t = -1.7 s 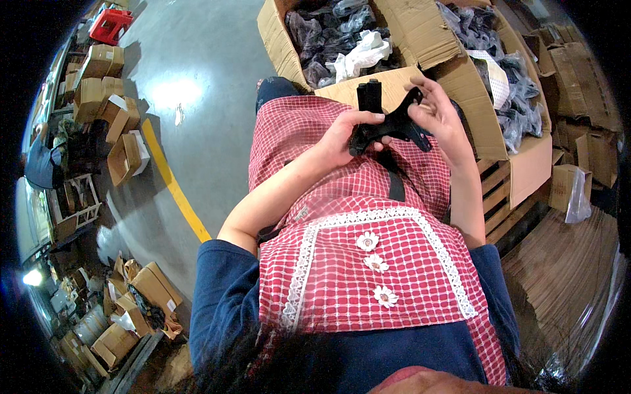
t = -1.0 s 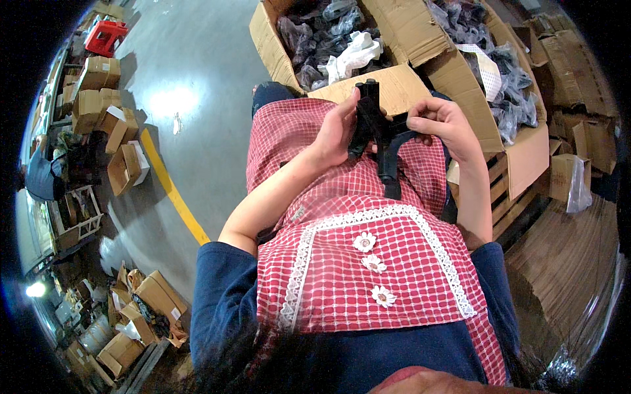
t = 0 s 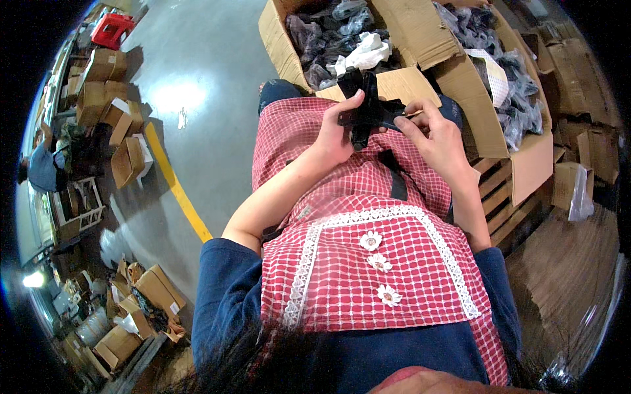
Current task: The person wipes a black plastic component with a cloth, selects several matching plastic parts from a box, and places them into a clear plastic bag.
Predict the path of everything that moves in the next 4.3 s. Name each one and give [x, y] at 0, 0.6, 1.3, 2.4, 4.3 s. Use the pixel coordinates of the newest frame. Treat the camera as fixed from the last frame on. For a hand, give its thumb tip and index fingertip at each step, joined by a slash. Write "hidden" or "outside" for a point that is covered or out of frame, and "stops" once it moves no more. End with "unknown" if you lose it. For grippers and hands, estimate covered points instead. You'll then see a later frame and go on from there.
black plastic brackets: [367, 112] [378, 122] [385, 126] [401, 162] [434, 163]
left hand: [353, 90]/[379, 96] [335, 80]/[389, 98] [393, 140]/[396, 127] [392, 158]/[404, 152] [302, 57]/[299, 59]
right hand: [403, 119]/[409, 109] [424, 114]/[424, 110] [401, 117]/[400, 92] [409, 143]/[398, 134] [443, 165]/[441, 156]

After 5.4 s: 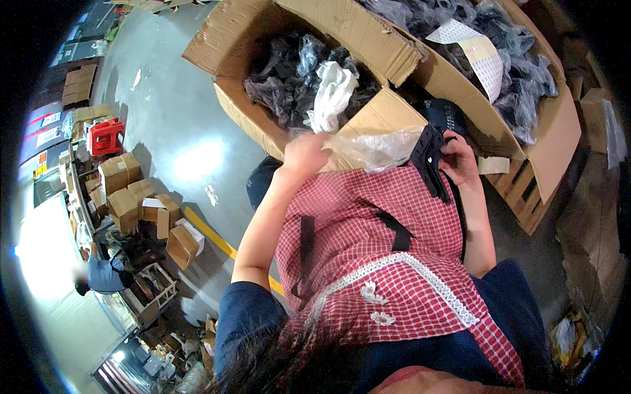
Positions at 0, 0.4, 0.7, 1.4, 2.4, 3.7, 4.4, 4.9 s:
black plastic brackets: [428, 158] [428, 144] [437, 138] [443, 137] [402, 167] [396, 138] [374, 220] [371, 235]
clear plastic bag: [375, 149] [386, 128] [388, 105] [352, 78] [395, 141] [394, 144] [375, 224] [373, 230]
left hand: [327, 146]/[324, 139] [387, 167]/[394, 156] [409, 155]/[408, 128] [362, 100]/[358, 95] [368, 159]/[368, 160] [411, 199]/[412, 191] [361, 194]/[374, 189] [343, 187]/[371, 182]
right hand: [445, 150]/[437, 139] [444, 142]/[439, 132] [452, 140]/[442, 127] [454, 135]/[443, 129] [422, 158]/[415, 134] [420, 146]/[423, 131] [385, 206]/[370, 176] [395, 252]/[391, 190]

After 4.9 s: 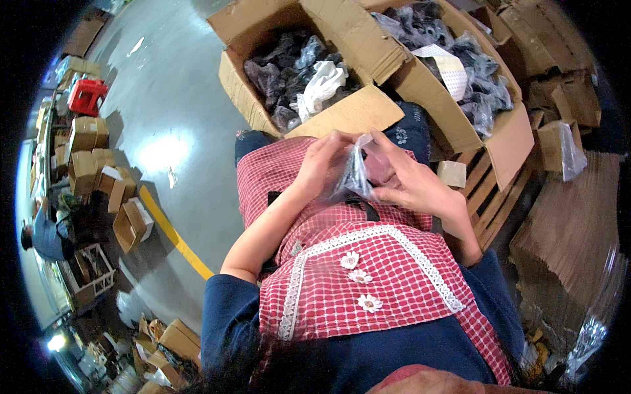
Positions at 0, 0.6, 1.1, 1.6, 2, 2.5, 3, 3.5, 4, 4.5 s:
black plastic brackets: [353, 180] [355, 170] [408, 178] [391, 174] [378, 154] [383, 165] [384, 171] [386, 161] [384, 166] [389, 178]
clear plastic bag: [355, 174] [357, 162] [412, 174] [393, 170] [379, 156] [383, 166] [383, 170] [386, 161] [385, 166] [390, 177]
left hand: [333, 132]/[356, 137] [350, 138]/[354, 133] [399, 138]/[412, 121] [382, 138]/[390, 144] [363, 113]/[366, 119] [378, 114]/[378, 122] [361, 111]/[373, 123] [378, 146]/[379, 116] [390, 162]/[389, 123] [395, 166]/[402, 151]
right hand: [376, 195]/[378, 132] [393, 170]/[396, 129] [395, 163]/[383, 150] [370, 196]/[367, 181] [392, 166]/[384, 151] [405, 146]/[387, 141] [394, 168]/[383, 149] [393, 179]/[386, 155] [405, 164]/[402, 140] [399, 193]/[396, 178]

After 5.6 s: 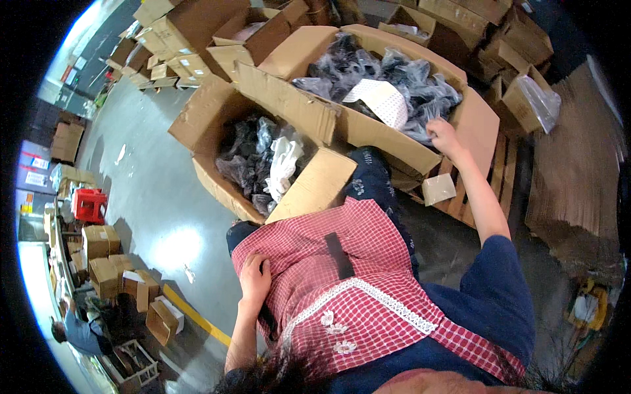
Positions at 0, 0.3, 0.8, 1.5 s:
black plastic brackets: [426, 128] [433, 128] [460, 95] hidden
clear plastic bag: [426, 128] [431, 127] [458, 93] hidden
left hand: [266, 263]/[266, 259] [254, 259]/[249, 257] [258, 272]/[256, 272] [275, 298]/[276, 297]
right hand: [434, 136]/[433, 133] [437, 143]/[437, 138] [469, 114]/[470, 104] [438, 99]/[433, 92]

